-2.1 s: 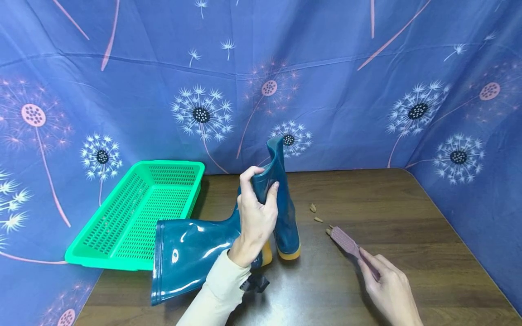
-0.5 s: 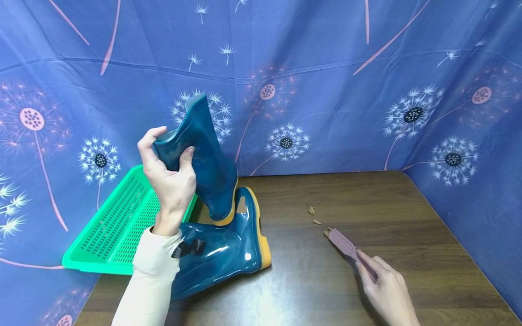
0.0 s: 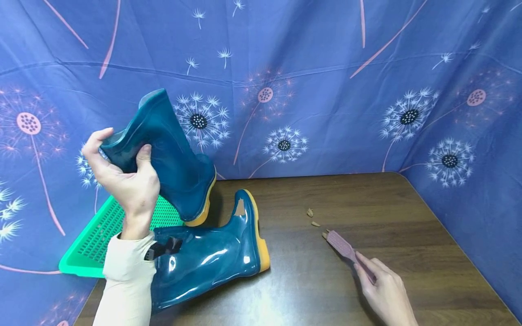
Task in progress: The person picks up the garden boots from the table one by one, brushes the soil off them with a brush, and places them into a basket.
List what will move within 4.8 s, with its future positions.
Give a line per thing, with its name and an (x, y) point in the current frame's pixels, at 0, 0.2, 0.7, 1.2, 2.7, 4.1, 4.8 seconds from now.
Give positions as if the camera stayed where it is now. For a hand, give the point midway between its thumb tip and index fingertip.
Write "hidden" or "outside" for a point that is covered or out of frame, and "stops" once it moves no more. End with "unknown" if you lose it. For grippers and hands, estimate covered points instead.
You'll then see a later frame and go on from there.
teal rubber boot with yellow sole: (167, 161) (150, 161) (126, 172) (117, 187) (98, 203) stops
teal rubber boot with yellow sole: (210, 255) (210, 255) (210, 255) (210, 255) (210, 255) (209, 247) (214, 240)
pink scrubbing brush: (351, 253) (352, 253) (351, 253) (351, 253) (356, 250) (355, 241) (351, 242)
left hand: (127, 134) (101, 137) (82, 150) (70, 167) (112, 211) (162, 233) (168, 224)
right hand: (363, 264) (364, 264) (364, 264) (364, 264) (368, 262) (369, 250) (364, 252)

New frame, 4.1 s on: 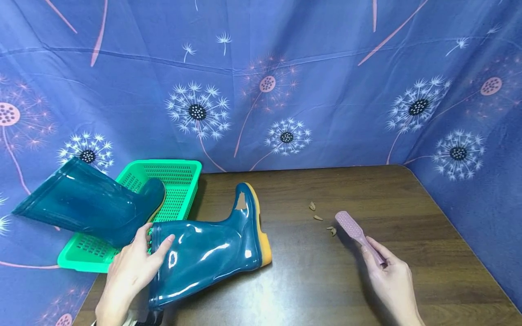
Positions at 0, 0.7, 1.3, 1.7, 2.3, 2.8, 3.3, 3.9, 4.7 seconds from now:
teal rubber boot with yellow sole: (210, 251) (215, 244) (234, 226) (252, 218) (263, 211) (270, 214) (258, 216) (239, 212) (238, 211)
pink scrubbing brush: (360, 237) (356, 238) (346, 243) (343, 242) (341, 243) (341, 244) (336, 245) (324, 248) (296, 229)
left hand: (161, 230) (167, 221) (206, 200) (228, 195) (273, 214) (261, 212) (222, 194) (200, 186) (201, 186)
right hand: (374, 247) (369, 248) (360, 252) (356, 253) (354, 254) (353, 254) (349, 255) (340, 259) (299, 241)

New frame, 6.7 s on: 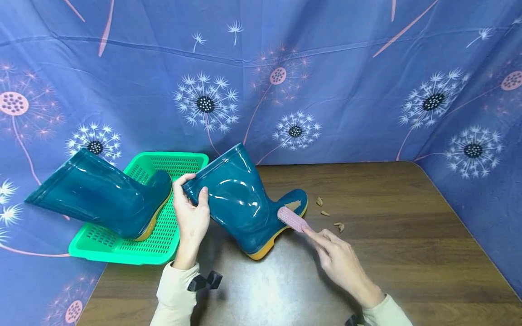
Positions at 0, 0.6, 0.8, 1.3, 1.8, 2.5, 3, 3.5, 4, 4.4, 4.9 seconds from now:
pink scrubbing brush: (305, 228) (305, 228) (301, 231) (305, 227) (326, 217) (318, 217) (306, 226) (296, 239) (303, 229) (319, 219) (300, 232)
right hand: (317, 237) (314, 239) (313, 238) (313, 238) (330, 227) (322, 230) (316, 235) (308, 242) (311, 239) (324, 230) (311, 240)

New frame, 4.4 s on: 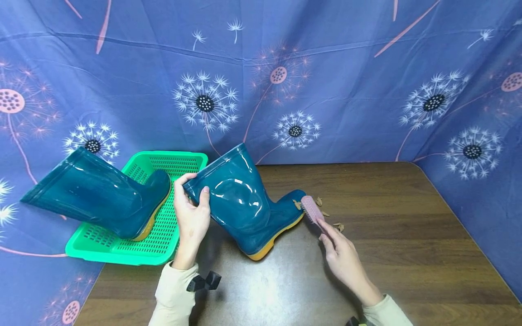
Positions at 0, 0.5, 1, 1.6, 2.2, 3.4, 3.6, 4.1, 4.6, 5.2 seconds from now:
teal rubber boot with yellow sole: (244, 205) (244, 205) (242, 205) (243, 204) (244, 204) (246, 205) (246, 205) (251, 207) (257, 210) (257, 216)
pink scrubbing brush: (319, 219) (300, 232) (312, 223) (306, 227) (301, 230) (299, 235) (314, 224) (327, 216) (335, 214) (331, 219)
left hand: (203, 181) (203, 181) (202, 181) (202, 181) (202, 181) (205, 181) (206, 181) (215, 184) (230, 190) (224, 183)
right hand: (324, 230) (310, 241) (317, 234) (311, 239) (312, 239) (314, 239) (321, 233) (335, 225) (342, 222) (338, 226)

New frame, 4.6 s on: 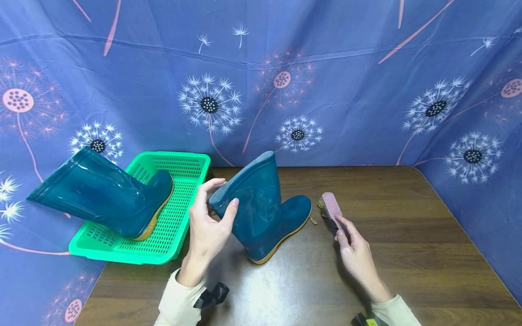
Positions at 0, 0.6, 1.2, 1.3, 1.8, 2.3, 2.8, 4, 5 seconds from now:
teal rubber boot with yellow sole: (260, 211) (261, 217) (263, 218) (264, 219) (263, 219) (265, 221) (275, 215) (254, 210) (265, 222)
left hand: (234, 191) (228, 184) (268, 155) (274, 156) (283, 161) (282, 170) (270, 165) (220, 178) (217, 208)

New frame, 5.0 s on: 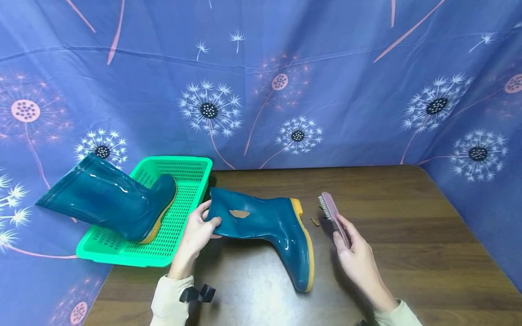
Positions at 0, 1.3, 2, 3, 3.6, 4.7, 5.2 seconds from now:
pink scrubbing brush: (336, 218) (274, 222) (284, 217) (266, 211) (289, 211) (273, 223) (263, 215)
left hand: (218, 208) (229, 201) stops
right hand: (341, 225) (275, 227) (285, 220) (275, 217) (294, 214) (279, 225) (272, 224)

